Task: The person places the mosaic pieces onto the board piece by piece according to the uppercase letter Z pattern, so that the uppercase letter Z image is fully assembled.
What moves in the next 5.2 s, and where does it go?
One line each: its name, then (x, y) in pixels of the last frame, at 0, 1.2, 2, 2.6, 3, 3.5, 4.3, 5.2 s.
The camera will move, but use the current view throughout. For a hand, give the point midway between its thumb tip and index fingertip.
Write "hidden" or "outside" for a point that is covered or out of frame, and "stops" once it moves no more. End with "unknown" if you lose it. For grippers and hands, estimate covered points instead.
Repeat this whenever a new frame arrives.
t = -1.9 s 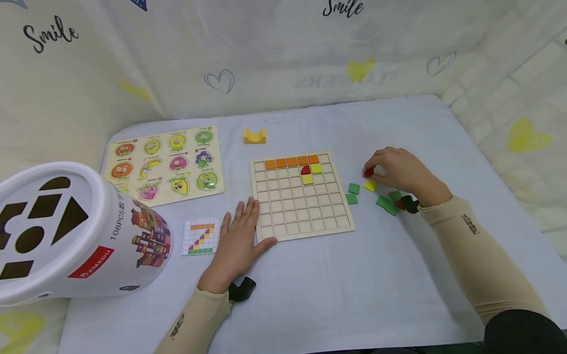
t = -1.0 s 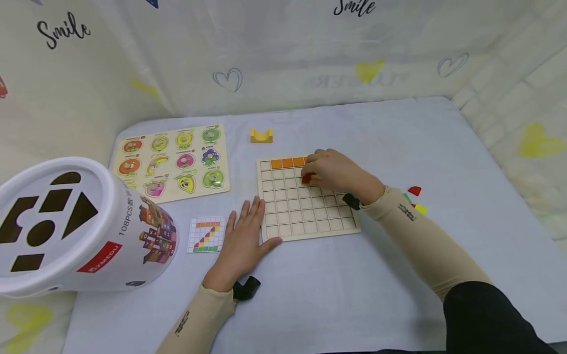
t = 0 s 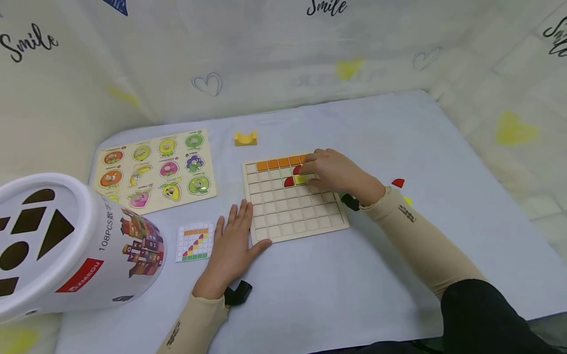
yellow square tile: hidden (364, 182) (358, 182) (354, 181) (321, 184) (294, 191) stops
right hand: (314, 180) (370, 187) (364, 186) (362, 183) (329, 186) (302, 192) (310, 190) (406, 185)

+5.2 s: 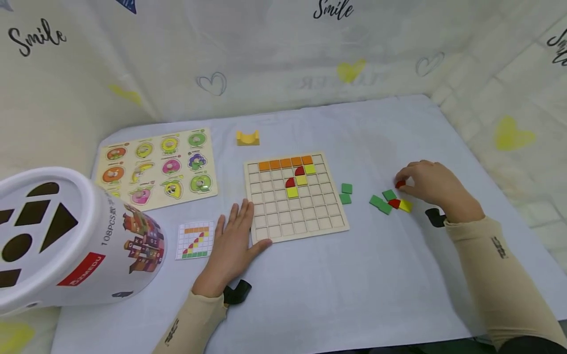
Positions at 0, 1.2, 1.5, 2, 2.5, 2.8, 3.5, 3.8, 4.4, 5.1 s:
red quarter-circle tile: (400, 184) (308, 186) (287, 190) (281, 194) stops
yellow square tile: (406, 206) (406, 206) (406, 206) (406, 206) (406, 206) (406, 206) (406, 206) (403, 205) (399, 200) (325, 199)
right hand: (407, 189) (315, 190) (294, 194) (287, 198) (296, 195) (319, 193) (390, 205) (406, 207) (406, 203) (333, 201)

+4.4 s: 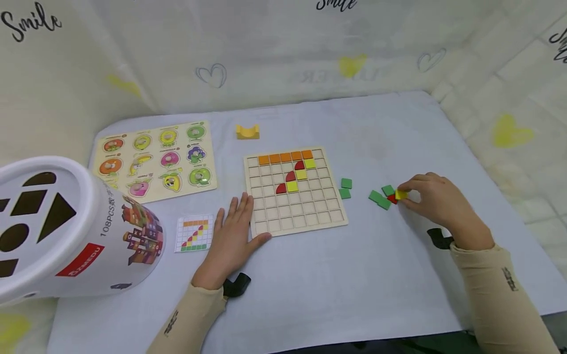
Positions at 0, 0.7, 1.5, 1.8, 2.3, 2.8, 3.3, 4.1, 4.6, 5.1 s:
yellow square tile: (401, 195) (327, 194) (285, 199) stops
red quarter-circle tile: (392, 199) (392, 199) (392, 199) (392, 199) (392, 199) (394, 198) (396, 197) (370, 191) (314, 194) (274, 200)
right hand: (408, 199) (334, 196) (291, 202) (290, 201) (313, 200) (386, 198) (403, 200) (379, 193) (322, 197) (281, 201)

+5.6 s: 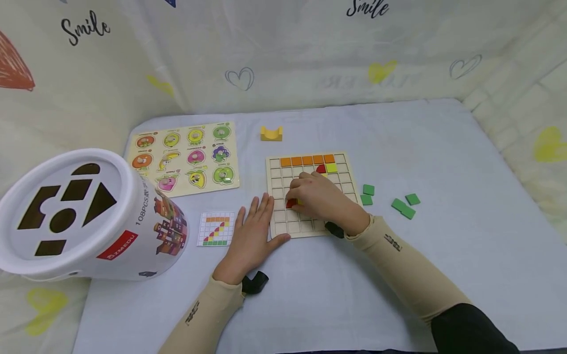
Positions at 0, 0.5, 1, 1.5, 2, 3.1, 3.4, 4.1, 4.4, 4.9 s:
green square tile: (367, 200) (367, 200) (367, 200) (365, 200) (355, 200) (293, 213) stops
green square tile: (369, 189) (369, 189) (369, 189) (369, 189) (369, 189) (369, 189) (369, 189) (369, 189) (369, 189) (384, 190)
right hand: (297, 206) (320, 196) (367, 200) (375, 202) (363, 203) (299, 217) (298, 217) (343, 199) (374, 194) (393, 193)

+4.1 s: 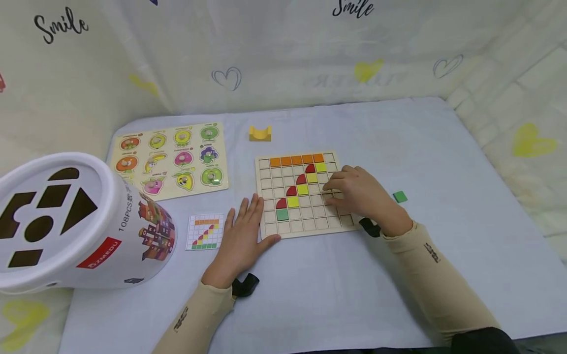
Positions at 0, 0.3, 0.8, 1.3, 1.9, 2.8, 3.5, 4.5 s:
green square tile: (365, 187) (365, 187) (372, 187) (352, 188) (313, 207) (294, 213) stops
right hand: (333, 198) (363, 192) (381, 191) (362, 190) (320, 210) (304, 215) (364, 205) (388, 203)

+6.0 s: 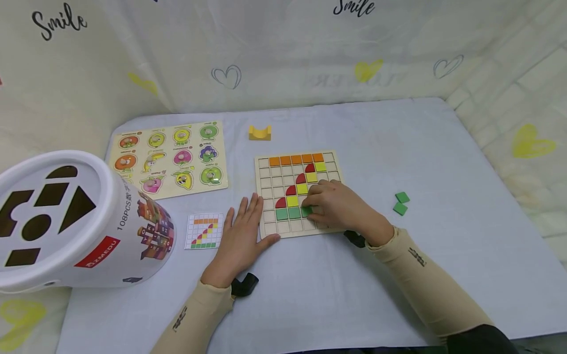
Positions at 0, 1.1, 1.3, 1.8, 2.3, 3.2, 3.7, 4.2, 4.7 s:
green square tile: (400, 208) (400, 208) (401, 207) (391, 203) (350, 205) (318, 209) stops
green square tile: (402, 197) (402, 197) (402, 197) (402, 197) (402, 197) (402, 197) (402, 197) (402, 197) (414, 196)
right hand: (314, 214) (399, 209) (406, 210) (399, 207) (358, 207) (326, 212) (361, 204) (409, 200) (420, 201)

